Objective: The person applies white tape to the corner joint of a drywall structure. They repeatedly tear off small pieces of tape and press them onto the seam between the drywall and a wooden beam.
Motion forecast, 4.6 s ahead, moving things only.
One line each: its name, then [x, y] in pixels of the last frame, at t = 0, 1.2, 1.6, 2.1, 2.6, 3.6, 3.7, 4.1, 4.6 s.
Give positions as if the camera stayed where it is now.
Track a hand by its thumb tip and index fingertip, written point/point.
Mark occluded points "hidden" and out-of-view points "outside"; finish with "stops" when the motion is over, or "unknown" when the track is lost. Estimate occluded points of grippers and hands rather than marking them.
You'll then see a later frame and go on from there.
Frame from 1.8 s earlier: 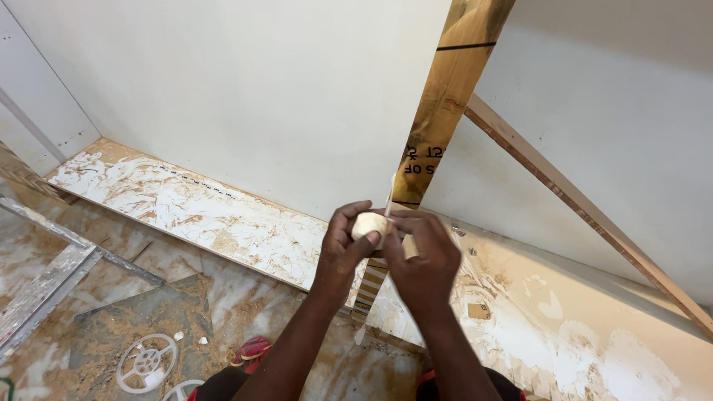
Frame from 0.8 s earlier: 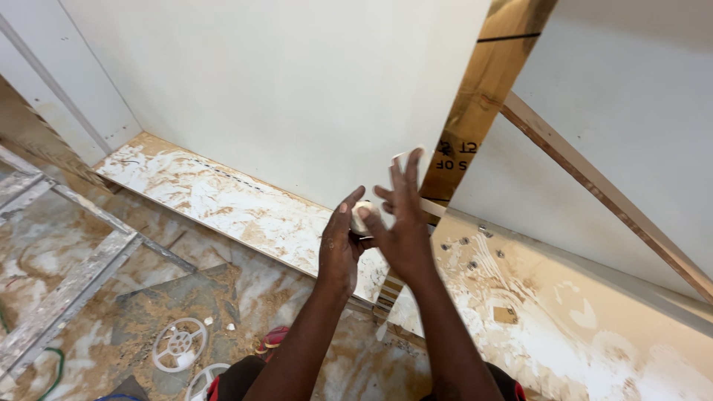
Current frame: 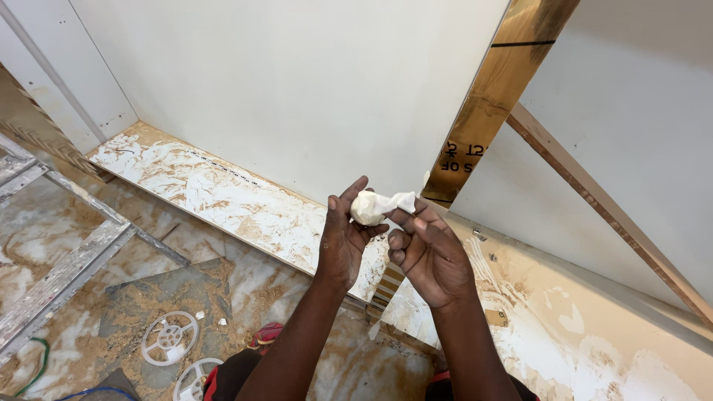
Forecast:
ball of white tape: [367, 207] [359, 206] [362, 208] [375, 220] [377, 227] [377, 235] [381, 235] [365, 245] [380, 232]
strip of white masking tape: [396, 202] [384, 219] [380, 227] [383, 232] hidden hidden hidden hidden hidden
left hand: [328, 199]/[365, 180] [339, 196]/[354, 181] [335, 200]/[357, 186] [345, 201]/[381, 200] [354, 207]/[390, 210] [348, 209]/[385, 205] [355, 212]/[388, 207] [341, 211]/[363, 227] [341, 205]/[376, 212]
right hand: [420, 222]/[408, 203] [409, 226]/[400, 224] [399, 229]/[398, 238] [394, 233]/[393, 239] [389, 239]/[394, 219] [363, 258]/[391, 229] [370, 255]/[395, 223] [363, 267]/[379, 227] [378, 253]/[397, 215]

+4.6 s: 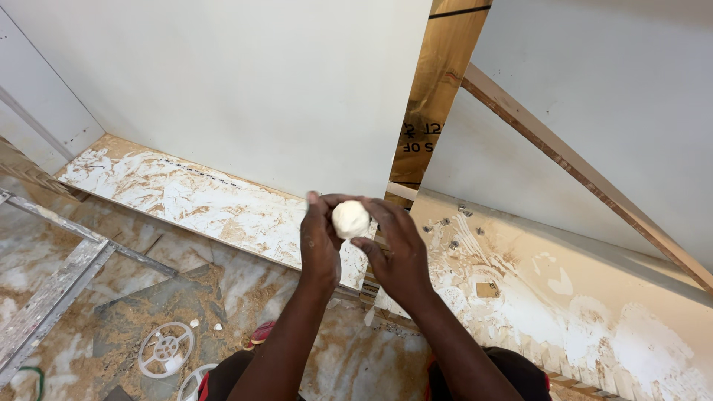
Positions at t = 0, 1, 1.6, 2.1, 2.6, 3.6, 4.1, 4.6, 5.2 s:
ball of white tape: [351, 219] [358, 212] [354, 224] [352, 220] [351, 212] [339, 204] [288, 207] [290, 206] [303, 206]
strip of white masking tape: [402, 190] [402, 190] [402, 190] [397, 193] [400, 192] [368, 214] [363, 168] [317, 175] [309, 201]
left hand: [308, 197]/[347, 199] [349, 216]/[355, 191] [347, 219]/[355, 198] [355, 233]/[350, 197] [352, 212]/[348, 191] [341, 212]/[337, 181] [265, 197]/[280, 185] [255, 195]/[284, 183] [253, 202]/[302, 182]
right hand: [351, 241]/[366, 200] [389, 217]/[393, 199] [418, 192]/[414, 183] [416, 191]/[417, 188] [417, 203]/[429, 169] [372, 227]/[370, 215] [320, 227]/[343, 173] [333, 209]/[328, 190] [343, 226]/[335, 214]

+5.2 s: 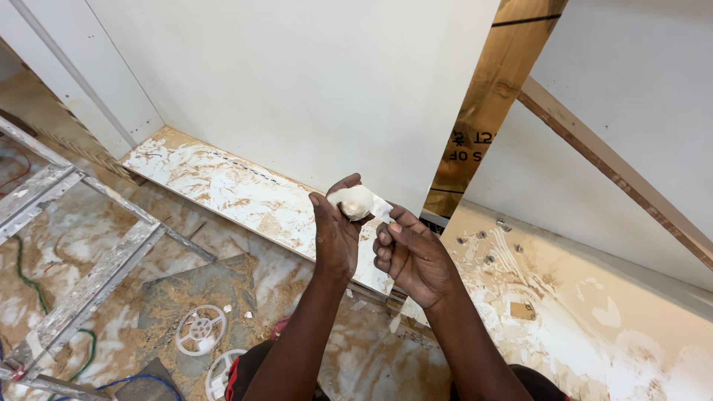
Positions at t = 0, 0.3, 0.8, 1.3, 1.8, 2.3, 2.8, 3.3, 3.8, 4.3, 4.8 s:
ball of white tape: [355, 203] [352, 203] [338, 199] [347, 202] [366, 211] [371, 218] [376, 231] [385, 231] [385, 239] [418, 256] [399, 265]
strip of white masking tape: [368, 198] [361, 194] [357, 200] [363, 214] [375, 221] hidden hidden hidden hidden hidden hidden
left hand: [310, 195]/[355, 179] [333, 197]/[349, 177] [318, 185]/[333, 179] [329, 191]/[333, 185] [347, 197]/[354, 196] [352, 201]/[361, 198] [366, 205]/[375, 211] [367, 201]/[372, 198] [365, 201]/[387, 223] [393, 223]/[426, 235] [369, 211]/[409, 251]
right hand: [395, 225]/[387, 213] [398, 224]/[392, 214] [396, 224]/[390, 220] [385, 226]/[385, 233] [388, 225]/[392, 232] [389, 227]/[386, 226] [387, 247]/[400, 216] [391, 249]/[401, 219] [386, 254]/[400, 232] [441, 240]/[436, 217] [391, 270]/[403, 237]

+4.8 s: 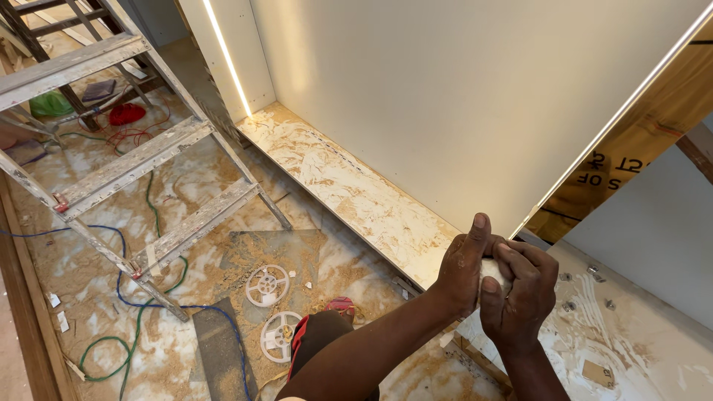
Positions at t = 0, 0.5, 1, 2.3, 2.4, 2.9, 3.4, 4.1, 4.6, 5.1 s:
ball of white tape: [492, 276] [486, 269] [486, 276] [491, 278] [492, 278] [500, 273] [511, 267] hidden hidden hidden
left hand: [474, 216]/[504, 267] [512, 243]/[505, 213] [513, 253]/[514, 229] [515, 257]/[518, 234] [516, 257]/[518, 234] [519, 257]/[521, 234] [544, 272]/[549, 263] [570, 288]/[572, 270] unknown
right hand: [488, 279]/[506, 250] [558, 243]/[591, 224] [568, 254]/[569, 235] [556, 253]/[560, 246] [555, 253]/[562, 246] [559, 257]/[561, 245] [565, 256]/[567, 239] [579, 265]/[584, 245] [567, 258]/[572, 238] [568, 260]/[571, 239]

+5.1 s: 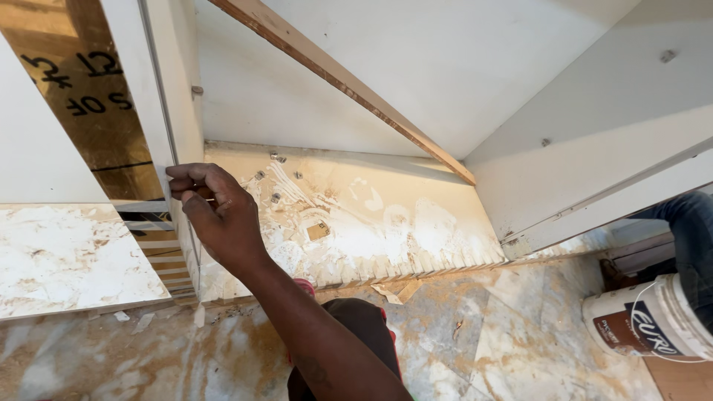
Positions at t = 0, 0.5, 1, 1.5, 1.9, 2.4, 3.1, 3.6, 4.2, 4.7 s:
strip of white masking tape: [141, 205] [141, 205] [141, 205] [141, 205] [141, 205] [141, 205] [153, 207] [147, 208] [131, 227] [96, 250]
left hand: [84, 274]/[44, 246] [74, 268]/[22, 238] [138, 238]/[96, 191] [140, 246]/[108, 196] [143, 249]/[109, 195] [134, 249]/[102, 198] [114, 248]/[101, 209] [116, 248]/[103, 211] [117, 247]/[107, 211] [132, 269]/[125, 233]
right hand: [188, 197]/[173, 173] [179, 196]/[169, 172] [176, 196]/[173, 184] [174, 195]/[177, 191] [176, 193]/[179, 189] [171, 210]/[165, 179] [183, 214]/[191, 206] [173, 210]/[174, 204] [159, 248]/[157, 237] [128, 328]/[97, 256]

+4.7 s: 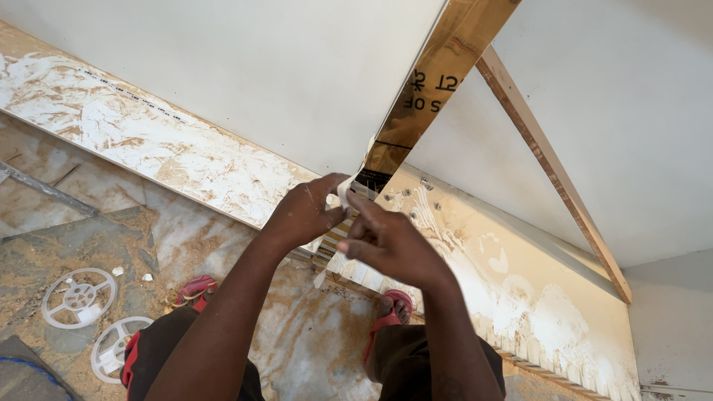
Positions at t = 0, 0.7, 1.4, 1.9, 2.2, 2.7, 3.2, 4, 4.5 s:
ball of white tape: [338, 200] [323, 188] [308, 176] [316, 169] [317, 165] [308, 162] [303, 164] [320, 172] [334, 179]
strip of white masking tape: [346, 187] [348, 139] [319, 154] [335, 160] [338, 162] [331, 164] [328, 174] [330, 185] hidden
left hand: [348, 212]/[352, 186] [297, 169]/[309, 174] [261, 139]/[308, 151] [284, 142]/[316, 142] [315, 151]/[318, 137] [300, 144]/[309, 137] [294, 144]/[303, 137] [303, 149]/[318, 149] [315, 145]/[327, 148]
right hand: [341, 247]/[345, 191] [290, 187]/[329, 135] [344, 182]/[334, 172] [363, 187]/[352, 176] [360, 188]/[349, 178] [360, 189]/[352, 184] [360, 182]/[362, 196] [341, 189]/[339, 202] [350, 194]/[345, 196]

